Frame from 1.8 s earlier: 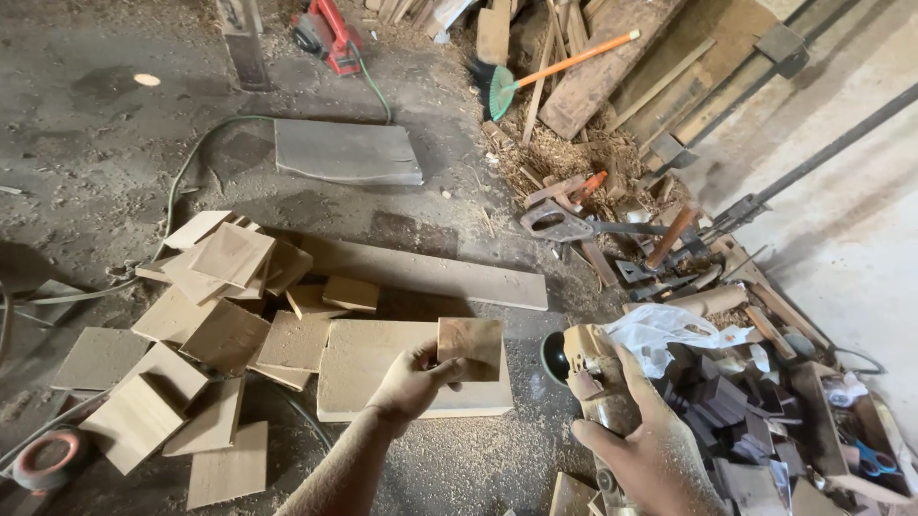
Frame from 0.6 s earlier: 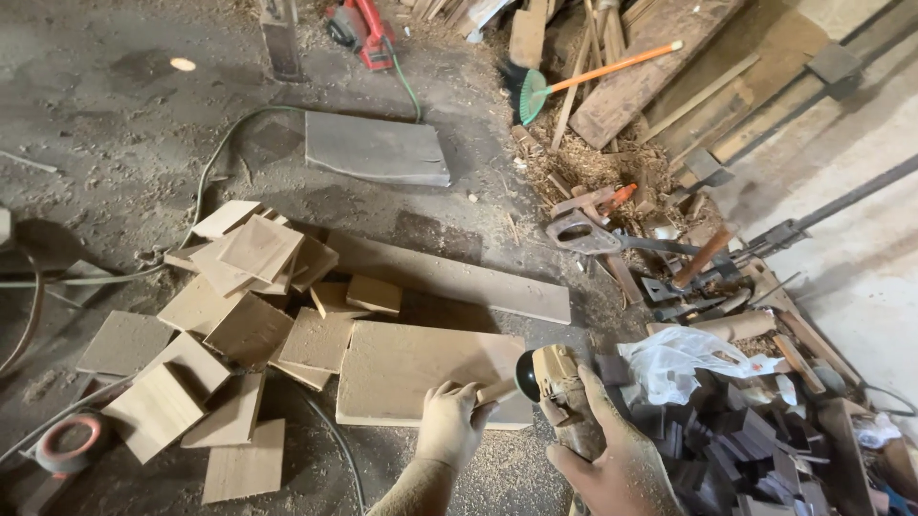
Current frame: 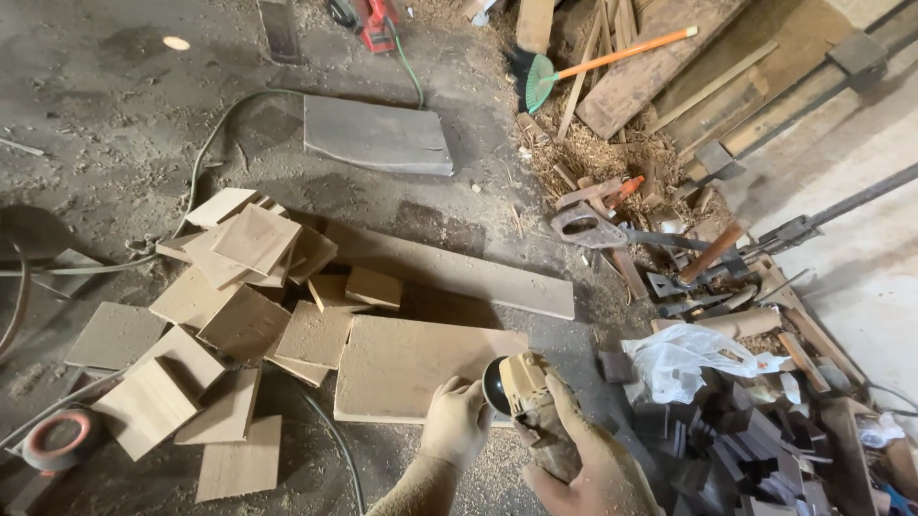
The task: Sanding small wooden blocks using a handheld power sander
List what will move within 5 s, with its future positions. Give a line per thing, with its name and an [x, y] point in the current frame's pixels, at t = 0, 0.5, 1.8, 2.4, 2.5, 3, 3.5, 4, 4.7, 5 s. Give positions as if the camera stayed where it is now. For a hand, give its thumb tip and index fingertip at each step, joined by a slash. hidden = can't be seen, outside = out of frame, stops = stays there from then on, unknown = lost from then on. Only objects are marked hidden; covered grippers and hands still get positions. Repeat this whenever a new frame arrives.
handheld power sander: [528, 401] [569, 392] [607, 419] [587, 412] [580, 411] [576, 402] [532, 368] [507, 366] [486, 365] [501, 367]
small square wooden block: [483, 397] [502, 391] [473, 391] [474, 379] [472, 378] [476, 375] [480, 373] [472, 370] stops
left hand: [491, 401]/[494, 401] [496, 406]/[492, 398] [487, 443]/[461, 369] [458, 411]/[466, 394] [445, 399]/[449, 378] [459, 404]/[478, 380] [484, 458]/[467, 391] [476, 457]/[464, 389] [473, 462]/[464, 392] [467, 454]/[461, 394]
right hand: [539, 475]/[554, 382] [571, 456]/[598, 364] [600, 484]/[632, 404] [579, 471]/[612, 395] [571, 472]/[606, 394] [565, 457]/[594, 382] [527, 420]/[560, 345] [504, 421]/[530, 344] [490, 420]/[508, 348] [497, 424]/[526, 347]

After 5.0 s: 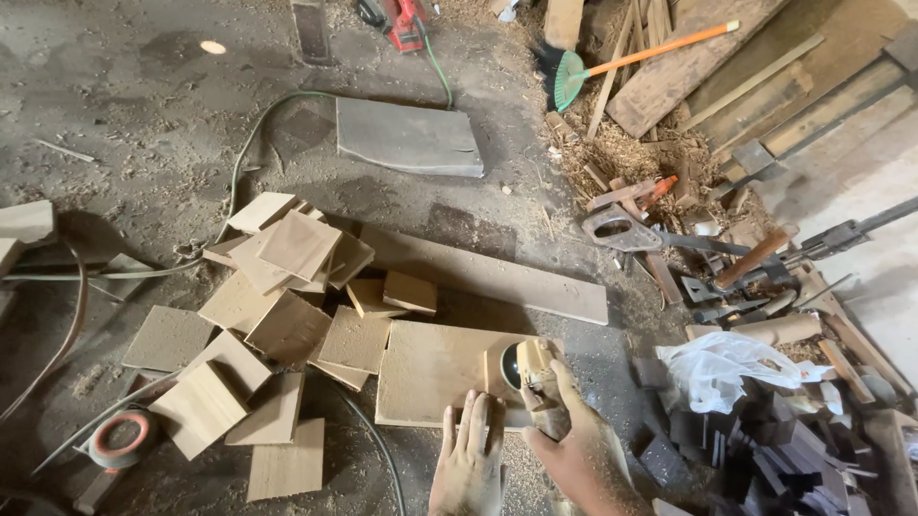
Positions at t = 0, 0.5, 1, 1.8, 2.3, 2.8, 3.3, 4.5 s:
handheld power sander: [536, 380] [511, 367] [544, 388] [524, 373] [564, 406] [604, 423] [611, 423] [537, 376]
left hand: [499, 463]/[494, 403] [491, 461]/[490, 411] [494, 461]/[491, 412] [489, 460]/[491, 416] [489, 463]/[490, 416] [515, 421]/[467, 354] [527, 436]/[513, 387] [548, 473]/[521, 410]
right hand: [533, 438]/[561, 359] [516, 419]/[533, 344] [542, 445]/[571, 365] [525, 420]/[549, 348] [560, 462]/[592, 385] [595, 485]/[629, 412] [600, 483]/[634, 411] [535, 424]/[562, 350]

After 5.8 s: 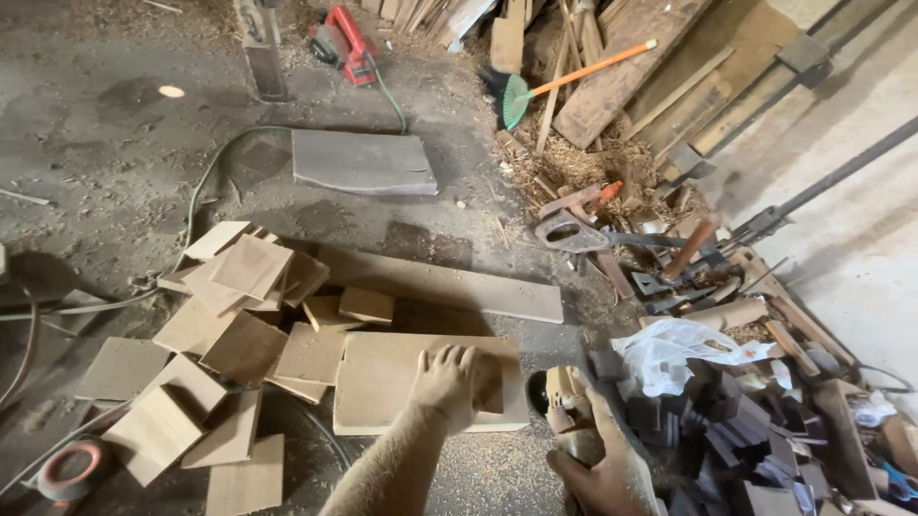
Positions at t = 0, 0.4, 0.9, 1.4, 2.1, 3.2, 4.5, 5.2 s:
handheld power sander: [568, 407] [578, 402] [528, 385] [508, 381] [474, 372] [488, 377] [545, 381] [574, 405]
small square wooden block: [483, 386] [488, 389] [473, 391] [470, 387] [460, 391] [464, 389] [466, 384] [472, 391]
left hand: [472, 402]/[475, 354] [482, 400]/[494, 384] [496, 470]/[474, 414] [506, 481]/[480, 412] [499, 468]/[495, 415] [510, 480]/[484, 420] [496, 443]/[470, 405] [464, 422]/[458, 378]
right hand: [553, 461]/[589, 390] [564, 455]/[594, 384] [521, 436]/[552, 366] [507, 434]/[528, 361] [472, 420]/[495, 347] [486, 425]/[509, 346] [537, 428]/[567, 362] [567, 455]/[593, 389]

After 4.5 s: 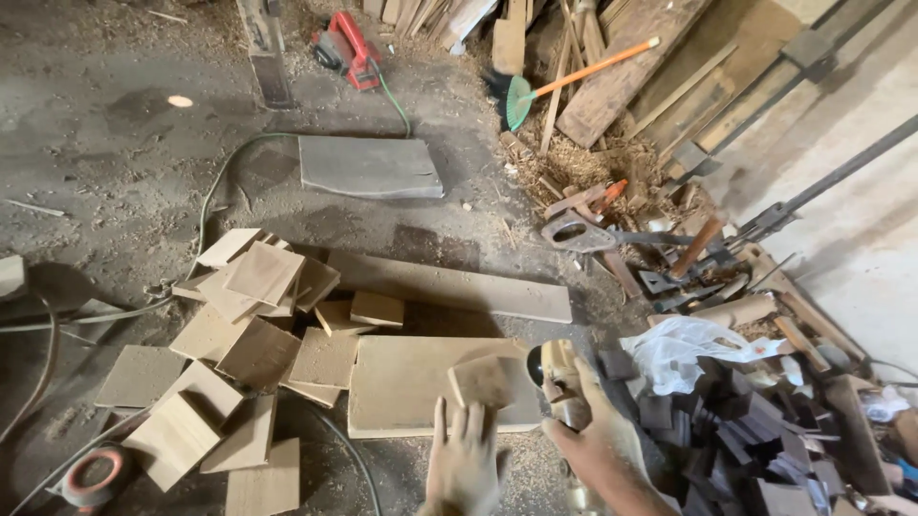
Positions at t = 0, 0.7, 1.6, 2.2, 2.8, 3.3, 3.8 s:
handheld power sander: [561, 380] [591, 404] [528, 371] [494, 370] [490, 366] [545, 371] [606, 397]
left hand: [511, 441]/[485, 404] [479, 420]/[472, 377] [530, 471]/[489, 403] [522, 464]/[507, 407] [520, 469]/[511, 416] [525, 467]/[495, 407] [488, 426]/[469, 333]
right hand: [554, 427]/[583, 361] [584, 455]/[609, 388] [525, 420]/[546, 350] [497, 416]/[515, 348] [496, 408]/[508, 337] [541, 405]/[567, 335] [596, 446]/[624, 362]

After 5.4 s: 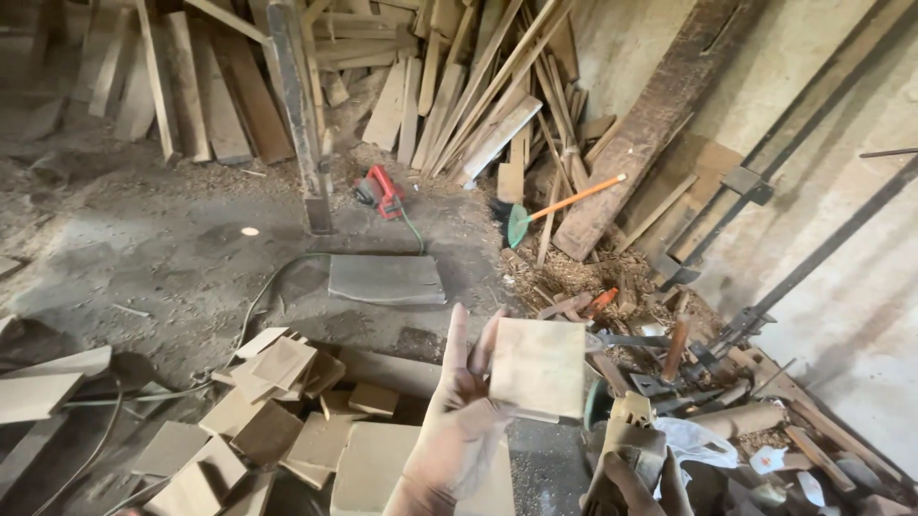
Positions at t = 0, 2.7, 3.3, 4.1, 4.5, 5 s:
handheld power sander: [631, 441] [629, 486] [524, 468] [492, 474] [501, 469] [536, 458]
small square wooden block: [538, 367] [296, 378] stops
small square wooden block: [284, 363] [458, 461] [458, 463] [456, 471] [459, 469] [473, 464]
left hand: [512, 414]/[465, 306] [472, 481]/[476, 471] [478, 483]/[481, 473] [477, 483]/[479, 483] [478, 483]/[481, 478] [482, 483]/[488, 474]
right hand: [594, 490]/[613, 452] [670, 478]/[629, 489] outside/[538, 446] outside/[504, 451] outside/[512, 448] [525, 510]/[549, 437]

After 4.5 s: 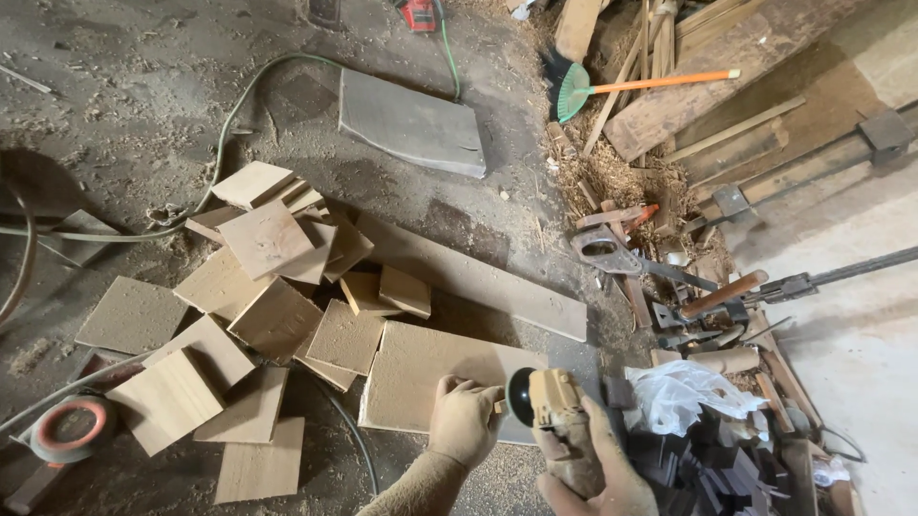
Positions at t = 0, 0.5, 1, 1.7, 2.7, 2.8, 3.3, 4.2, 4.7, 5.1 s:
handheld power sander: [558, 419] [603, 415] [552, 421] [610, 418] [631, 424] [623, 422] [606, 428] [570, 431] [625, 432] [620, 430]
small square wooden block: [501, 406] [517, 403] [497, 407] [516, 398] [538, 417] [534, 411] [528, 412] [513, 412] [531, 408] [520, 398]
left hand: [501, 407]/[504, 401] [506, 408]/[512, 398] [504, 409]/[502, 402] [505, 409]/[503, 398] [519, 422]/[524, 410] [518, 422]/[522, 410] [517, 418]/[515, 410] [514, 413]/[513, 408] [514, 414]/[515, 407] [508, 407]/[510, 400]
right hand: [549, 488]/[577, 399] [584, 471]/[622, 393] [543, 490]/[574, 405] [590, 472]/[634, 391] [607, 479]/[653, 405] [603, 481]/[645, 406] [585, 482]/[624, 409] [553, 498]/[595, 419] [604, 484]/[651, 420] [600, 487]/[631, 411]

